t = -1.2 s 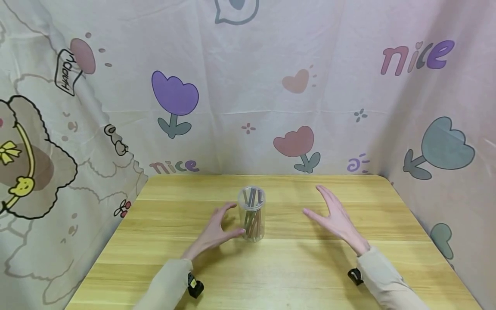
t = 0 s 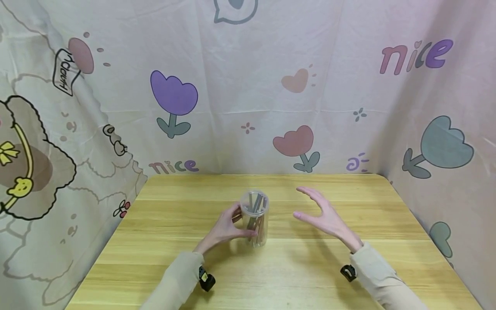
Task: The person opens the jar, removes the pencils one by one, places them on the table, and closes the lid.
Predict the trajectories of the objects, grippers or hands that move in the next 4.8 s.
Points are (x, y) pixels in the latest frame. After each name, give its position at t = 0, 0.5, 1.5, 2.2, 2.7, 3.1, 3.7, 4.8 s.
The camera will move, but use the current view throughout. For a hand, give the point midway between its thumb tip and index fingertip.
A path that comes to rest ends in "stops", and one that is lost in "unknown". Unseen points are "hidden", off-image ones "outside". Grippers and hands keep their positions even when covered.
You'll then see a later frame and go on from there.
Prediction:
clear plastic jar: (256, 223) (258, 227) (260, 233) stops
clear round jar lid: (254, 203) (257, 207) (260, 211) stops
left hand: (249, 221) (251, 225) (256, 229) stops
right hand: (293, 202) (274, 206) (253, 214) (254, 212) (252, 214) (254, 213) stops

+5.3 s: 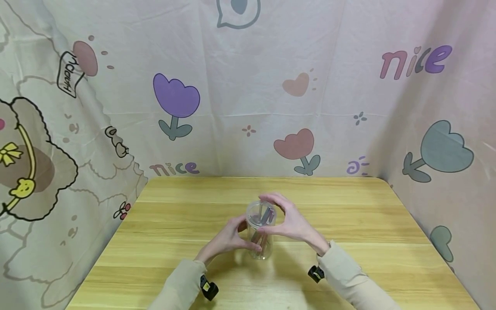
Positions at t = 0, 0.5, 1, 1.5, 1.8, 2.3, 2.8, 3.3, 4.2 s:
clear round jar lid: (261, 214) (263, 210) (279, 210) (290, 224) (289, 236) (288, 255) (288, 261) stops
right hand: (254, 215) (260, 213) (275, 213) (283, 226) (281, 241) (282, 260) (282, 267) (281, 267) (281, 243)

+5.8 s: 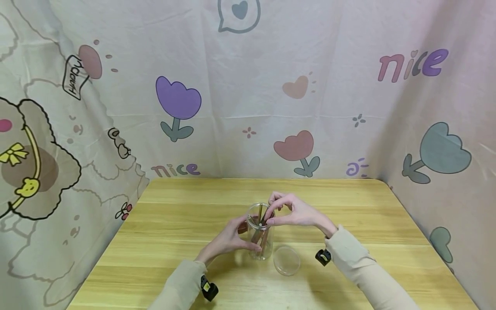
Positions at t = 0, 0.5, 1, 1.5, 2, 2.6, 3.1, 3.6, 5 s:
red pencil: hidden hidden (264, 228) (265, 226) (268, 224) (269, 221) (272, 218) (279, 211) (307, 197)
right hand: (263, 224) (258, 222) (255, 221) (260, 213) (272, 206) (277, 201) (281, 197) (294, 187) (333, 174)

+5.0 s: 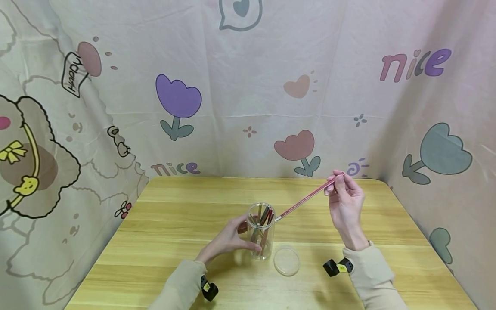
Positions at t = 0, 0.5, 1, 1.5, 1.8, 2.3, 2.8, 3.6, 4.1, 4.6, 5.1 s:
red pencil: (308, 197) (312, 193) (314, 207) (312, 220) (312, 226) (311, 231) (309, 236) (307, 240) stops
right hand: (334, 174) (336, 173) (325, 181) (313, 191) (310, 196) (308, 203) (305, 210) (300, 215) (300, 215) (300, 218) (299, 219)

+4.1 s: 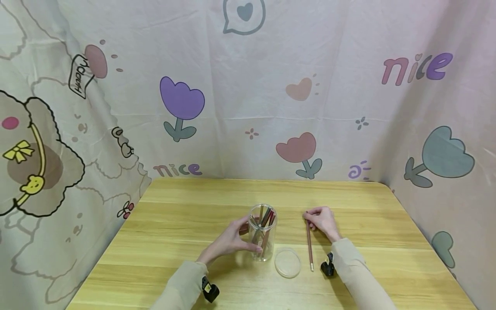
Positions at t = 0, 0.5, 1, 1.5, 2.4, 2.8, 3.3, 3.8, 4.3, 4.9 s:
right hand: (301, 217) (301, 220) (301, 221) (301, 220) (301, 220) (302, 219) (303, 213) (294, 205) (275, 208) (258, 219)

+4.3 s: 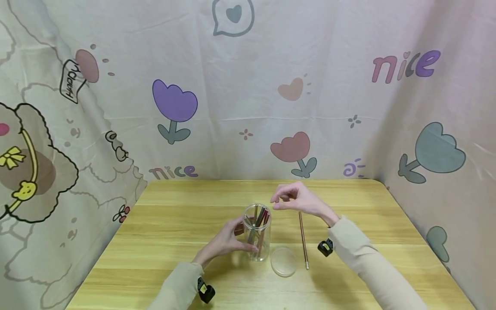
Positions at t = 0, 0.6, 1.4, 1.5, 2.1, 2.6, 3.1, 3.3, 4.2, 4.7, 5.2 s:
teal green pencil: hidden hidden hidden hidden hidden (253, 230) (252, 227) (253, 224) (260, 208) (269, 201) (283, 190)
right hand: (269, 208) (252, 219) (249, 229) (247, 229) (243, 227) (243, 222) (244, 213) (247, 206) (262, 184) (279, 175) (300, 168)

